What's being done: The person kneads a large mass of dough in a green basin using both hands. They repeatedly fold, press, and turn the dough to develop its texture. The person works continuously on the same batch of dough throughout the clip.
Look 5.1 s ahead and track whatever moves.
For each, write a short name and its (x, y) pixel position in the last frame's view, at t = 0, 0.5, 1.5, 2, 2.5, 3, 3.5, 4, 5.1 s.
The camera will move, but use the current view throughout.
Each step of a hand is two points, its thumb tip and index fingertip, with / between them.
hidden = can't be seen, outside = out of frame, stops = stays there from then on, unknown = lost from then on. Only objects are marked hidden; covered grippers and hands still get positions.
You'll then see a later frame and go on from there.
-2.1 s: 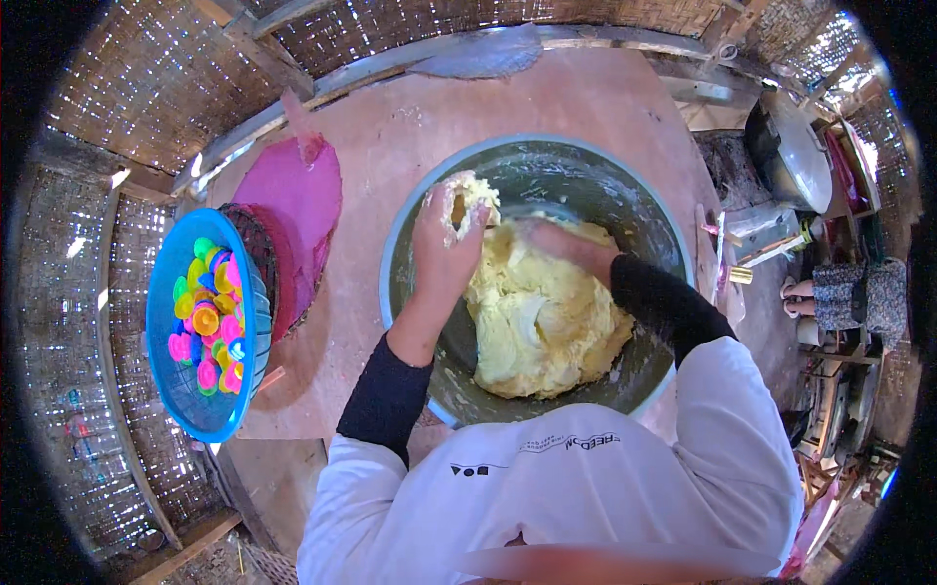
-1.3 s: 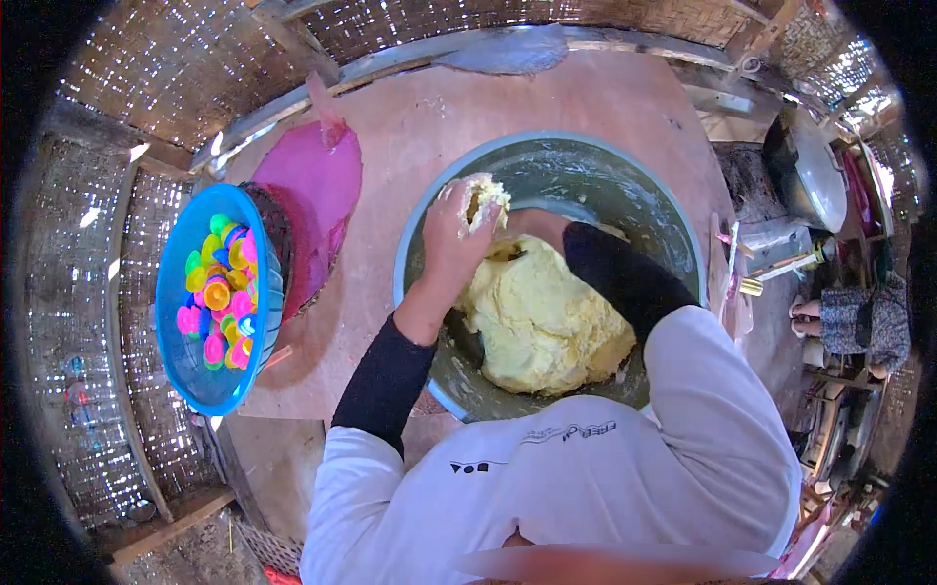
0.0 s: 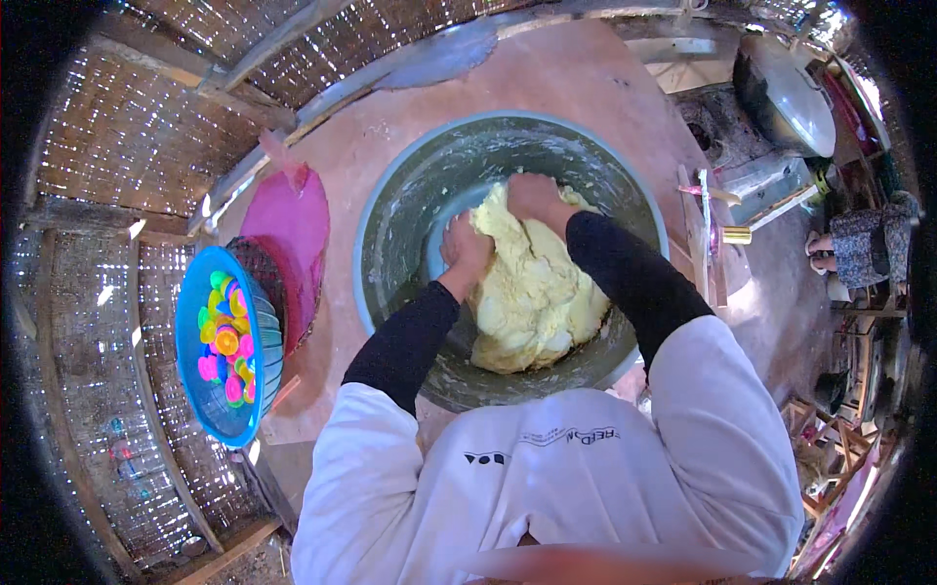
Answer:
large mass of pale yellow dough: (536, 281) (543, 291) (545, 296) (531, 300) (531, 299) (527, 301) (533, 304) (526, 300) (530, 295)
left hand: (489, 244)/(469, 215) (508, 347)/(513, 299) (518, 211)/(521, 210) (511, 290)/(518, 264) (507, 321)/(515, 294) (471, 252)/(460, 209) (491, 234)/(483, 233) (474, 332)/(483, 281) (531, 351)/(501, 274)
right hand: (518, 202)/(516, 196) (563, 322)/(542, 290) (566, 211)/(577, 218) (533, 252)/(537, 247) (543, 294)/(546, 283) (539, 246)/(536, 224) (505, 240)/(510, 222) (579, 330)/(569, 291) (575, 305)/(541, 266)

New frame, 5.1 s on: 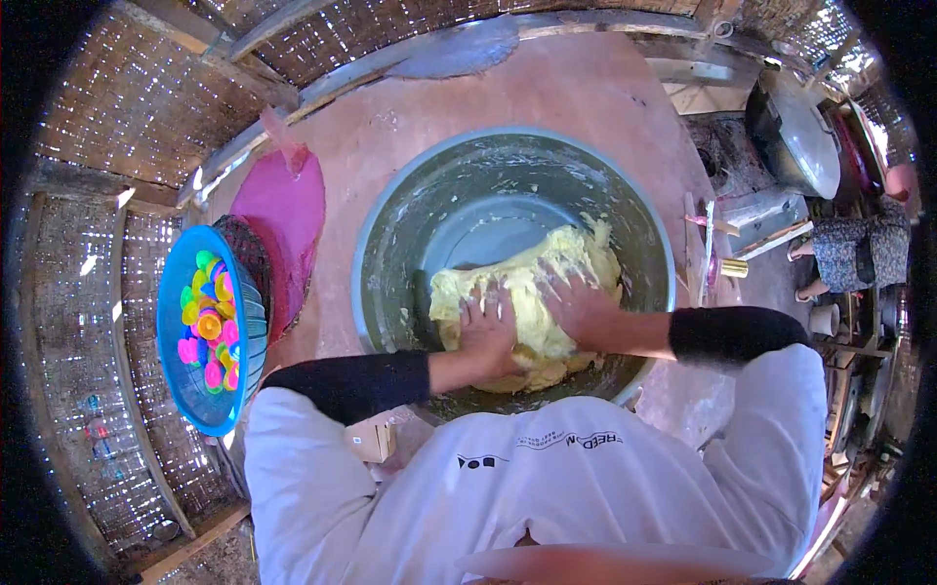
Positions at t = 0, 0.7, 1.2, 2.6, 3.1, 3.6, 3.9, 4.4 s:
left hand: (521, 362)/(500, 282) (502, 354)/(493, 275) (503, 265)/(485, 226) (482, 309)/(459, 288) (539, 297)/(486, 242) (458, 300)/(468, 259) (492, 239)/(498, 226) (509, 206)/(518, 183)
right hand: (570, 321)/(542, 279) (559, 317)/(535, 274) (520, 247)/(523, 243) (555, 378)/(520, 341) (533, 270)/(510, 240) (545, 325)/(526, 281) (495, 330)/(489, 313) (599, 251)/(598, 247)

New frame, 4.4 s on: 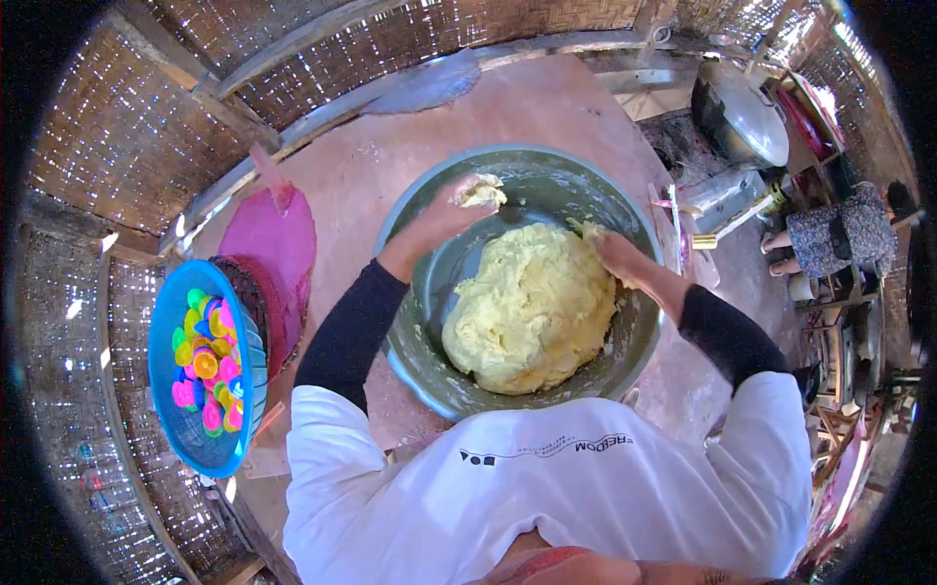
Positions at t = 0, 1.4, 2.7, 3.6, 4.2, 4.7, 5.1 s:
large mass of pale yellow dough: (530, 307) (525, 290) (525, 289) (525, 278) (524, 293) (537, 293) (522, 293)
left hand: (496, 211)/(500, 192) (395, 136)/(375, 113) (446, 151)/(428, 124) (472, 189)/(462, 165) (468, 158)/(455, 134) (480, 189)/(468, 166) (480, 210)/(463, 189)
right hand: (579, 248)/(576, 246) (506, 227)/(495, 223) (489, 227)/(493, 209) (564, 293)/(553, 274) (464, 241)/(476, 231) (574, 344)/(542, 324) (489, 246)/(486, 237)

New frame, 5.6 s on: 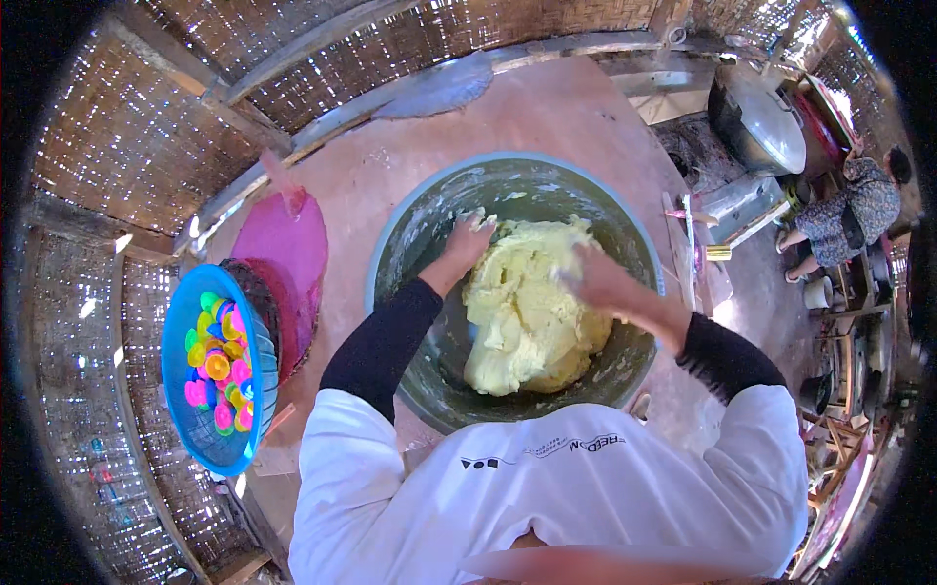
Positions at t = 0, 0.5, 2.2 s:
left hand: (493, 225)/(480, 217) (515, 222)/(524, 232) (516, 300)/(498, 258)
right hand: (558, 280)/(571, 248) (526, 233)/(534, 235) (523, 275)/(512, 253)

